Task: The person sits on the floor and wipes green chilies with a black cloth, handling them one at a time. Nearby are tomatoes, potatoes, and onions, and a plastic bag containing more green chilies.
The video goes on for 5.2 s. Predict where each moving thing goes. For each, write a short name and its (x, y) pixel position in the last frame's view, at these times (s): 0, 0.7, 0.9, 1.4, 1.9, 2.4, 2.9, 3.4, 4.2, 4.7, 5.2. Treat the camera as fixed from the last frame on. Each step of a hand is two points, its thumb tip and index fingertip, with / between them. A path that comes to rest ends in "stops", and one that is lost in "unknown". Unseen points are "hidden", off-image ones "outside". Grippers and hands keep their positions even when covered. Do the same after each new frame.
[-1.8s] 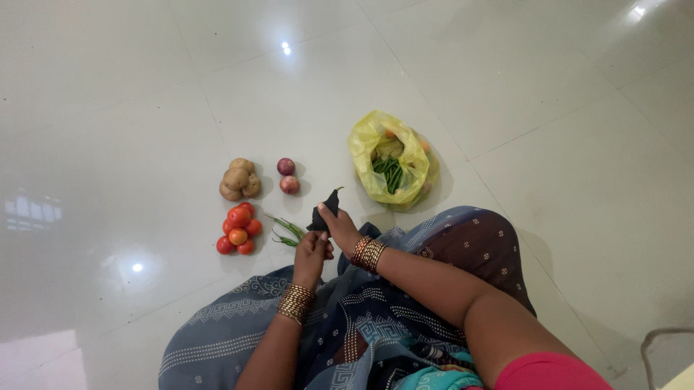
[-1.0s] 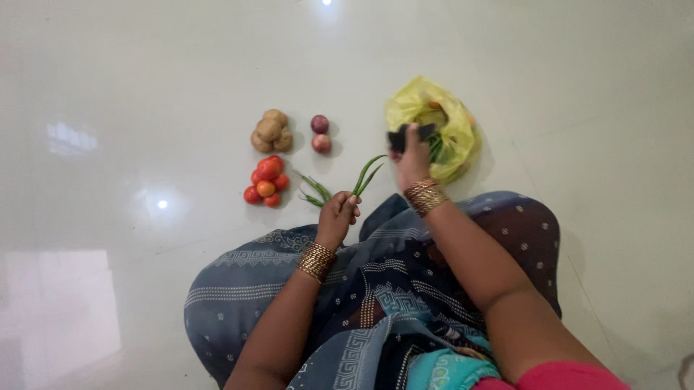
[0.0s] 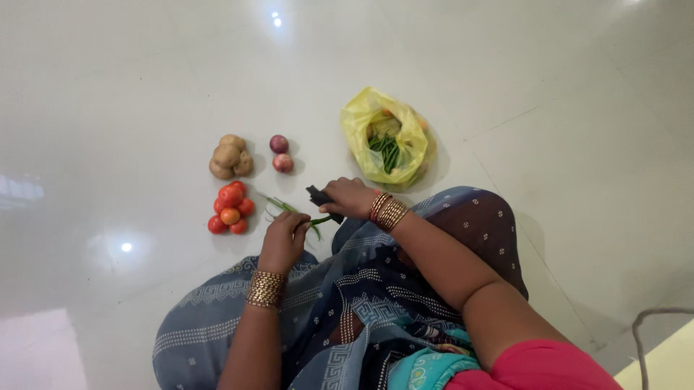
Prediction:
black cloth: (323, 202) (311, 218) (310, 206) (324, 177) (311, 195) (326, 182) (324, 184) (316, 194) (390, 99) (369, 144) (379, 140)
small bunch of green chilies: (316, 222) (319, 205) (320, 200) (322, 188) (306, 189) (320, 207) (318, 206) (311, 197) (279, 196) (289, 214) (289, 214)
left hand: (307, 224)/(308, 219) (304, 218)/(301, 210) (297, 211)/(294, 201) (315, 208)/(314, 204) (316, 216)/(318, 216) (325, 215)/(323, 216) (320, 212)/(322, 217) (317, 211)/(318, 216) (275, 204)/(280, 207) (283, 222)/(288, 228) (312, 222)/(302, 226)
right hand: (321, 212)/(329, 200) (310, 230)/(313, 217) (305, 211)/(309, 210) (330, 161)/(310, 170) (314, 185)/(300, 199) (331, 169)/(318, 177) (326, 172)/(312, 188) (319, 184)/(308, 201) (386, 92)/(384, 102) (381, 152)/(376, 141) (393, 135)/(389, 133)

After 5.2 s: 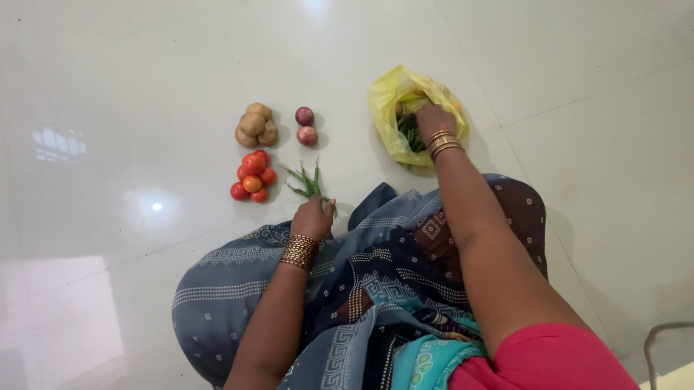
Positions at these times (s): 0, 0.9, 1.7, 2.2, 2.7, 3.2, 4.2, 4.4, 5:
black cloth: (409, 124) (451, 100) (373, 164) (350, 185) (366, 154) (344, 167) (343, 171) (343, 170) (348, 176)
small bunch of green chilies: hidden (464, 79) (364, 151) (343, 173) (312, 165) (313, 158) (344, 168) (342, 167) hidden
left hand: (334, 201)/(323, 204) (335, 206)/(326, 203) (339, 188)/(346, 185) (340, 189)/(348, 188) (316, 179)/(325, 182) (309, 171)/(319, 177) (332, 182)/(331, 177) (333, 183)/(335, 180) (344, 197)/(347, 193)
right hand: (425, 120)/(420, 118) (454, 90)/(451, 90) (367, 166)/(359, 159) (346, 190)/(346, 180) (362, 157)/(360, 143) (354, 158)/(331, 159) (340, 189)/(323, 156) (339, 184)/(323, 156) (343, 172)/(335, 177)

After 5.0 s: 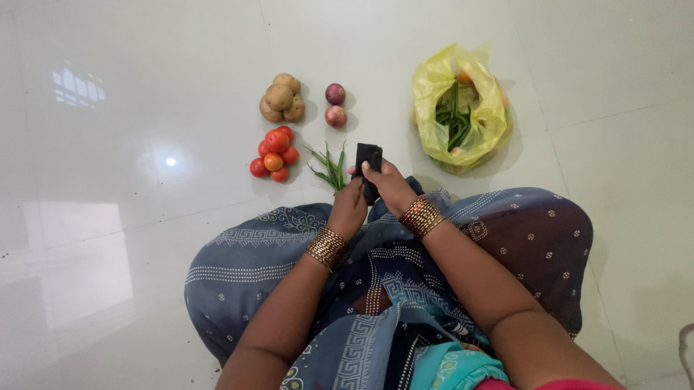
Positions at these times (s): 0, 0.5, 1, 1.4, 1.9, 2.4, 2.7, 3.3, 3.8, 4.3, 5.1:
left hand: (362, 188)/(365, 185) (358, 184)/(369, 203) (355, 182)/(360, 198) (372, 190)/(374, 204) (374, 189)/(369, 206) (359, 191)/(362, 199) (374, 198)/(373, 202) (375, 192)/(371, 199) (361, 189)/(363, 188) (361, 188)/(357, 193) (352, 184)/(353, 181)
right hand: (364, 163)/(354, 167) (363, 166)/(358, 173) (358, 172)/(351, 178) (377, 160)/(367, 168) (371, 163)/(361, 173) (365, 164)/(354, 175) (382, 155)/(369, 165) (381, 153)/(369, 162) (369, 168)/(358, 175) (371, 154)/(356, 165) (361, 157)/(348, 166)

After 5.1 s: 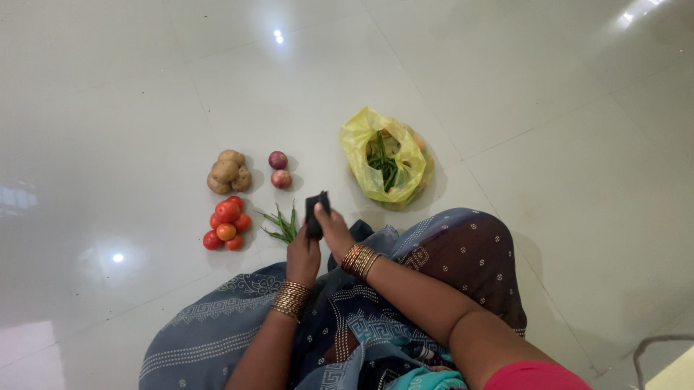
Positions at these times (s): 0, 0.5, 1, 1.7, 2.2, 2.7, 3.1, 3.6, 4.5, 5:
black cloth: (317, 213) (326, 204) (319, 215) (322, 211) (324, 207) (338, 193) (349, 187) (318, 211) (329, 213) (319, 216)
small bunch of green chilies: hidden (325, 226) (323, 207) (324, 198) (327, 196) (332, 216) (308, 199) (305, 199) (330, 201) (321, 200)
left hand: (312, 233)/(314, 229) (324, 233)/(329, 249) (315, 231)/(322, 229) (315, 227)/(317, 221) (318, 224)/(320, 232) (328, 227)/(329, 237) (303, 218)/(315, 227) (301, 219)/(312, 225) (329, 231)/(332, 240) (318, 232)/(321, 223)
right hand: (316, 206)/(307, 216) (326, 198)/(316, 205) (318, 210)/(309, 221) (320, 204)/(312, 215) (328, 197)/(313, 212) (341, 183)/(329, 191) (357, 175)/(341, 181) (320, 201)/(306, 210) (330, 197)/(321, 208) (320, 204)/(310, 219)

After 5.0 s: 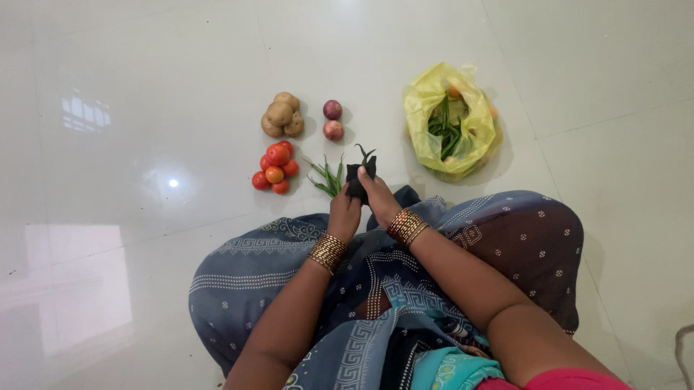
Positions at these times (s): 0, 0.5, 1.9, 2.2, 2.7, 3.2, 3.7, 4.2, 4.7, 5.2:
black cloth: (360, 179) (379, 170) (388, 166) (364, 178) (396, 157) (388, 161) (404, 165) (378, 160) (362, 172) (374, 166)
small bunch of green chilies: (364, 163) (377, 173) (378, 185) (373, 161) (391, 184) (384, 189) (398, 185) (367, 183) (368, 155) (369, 188)
left hand: (357, 195)/(360, 186) (373, 195)/(369, 195) (372, 193)/(376, 202) (359, 193)/(364, 194) (347, 211)/(355, 188) outside (433, 311)/(425, 261) (371, 191)/(367, 189) (362, 193)/(364, 193) (370, 195)/(366, 198)
right hand: (363, 167)/(350, 181) (382, 158)/(369, 170) (395, 154)/(377, 166) (367, 166)/(354, 178) (401, 146)/(389, 154) (392, 151)/(382, 158) (414, 151)/(397, 156) (385, 151)/(366, 155) (364, 164)/(349, 175) (378, 156)/(361, 169)

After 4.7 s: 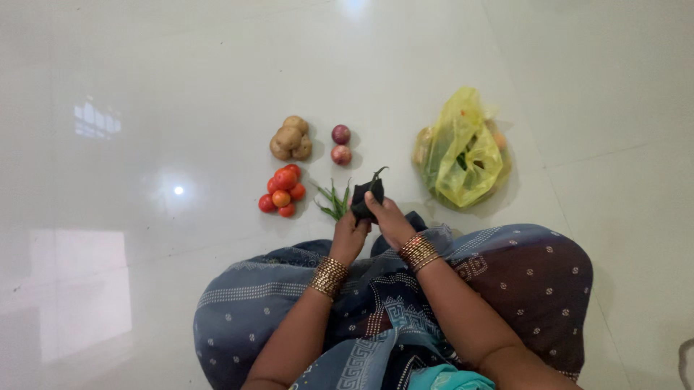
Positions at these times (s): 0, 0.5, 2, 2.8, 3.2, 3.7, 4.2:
black cloth: (367, 200) (378, 194) (366, 205) (379, 202) (366, 205) (384, 200) (385, 198)
small bunch of green chilies: (373, 183) (373, 215) (375, 194) (377, 223) (373, 193) (379, 219) (380, 222)
left hand: (366, 219)/(368, 219) (374, 223)/(370, 224) (364, 224)/(364, 221) (378, 234)/(375, 235) (365, 223)/(365, 227) (375, 227)/(376, 228) (377, 227)/(377, 230)
right hand: (369, 193)/(354, 202) (383, 184)/(366, 195) (368, 199)/(360, 212) (382, 193)/(371, 203) (367, 200)/(361, 216) (387, 190)/(374, 202) (389, 189)/(378, 201)

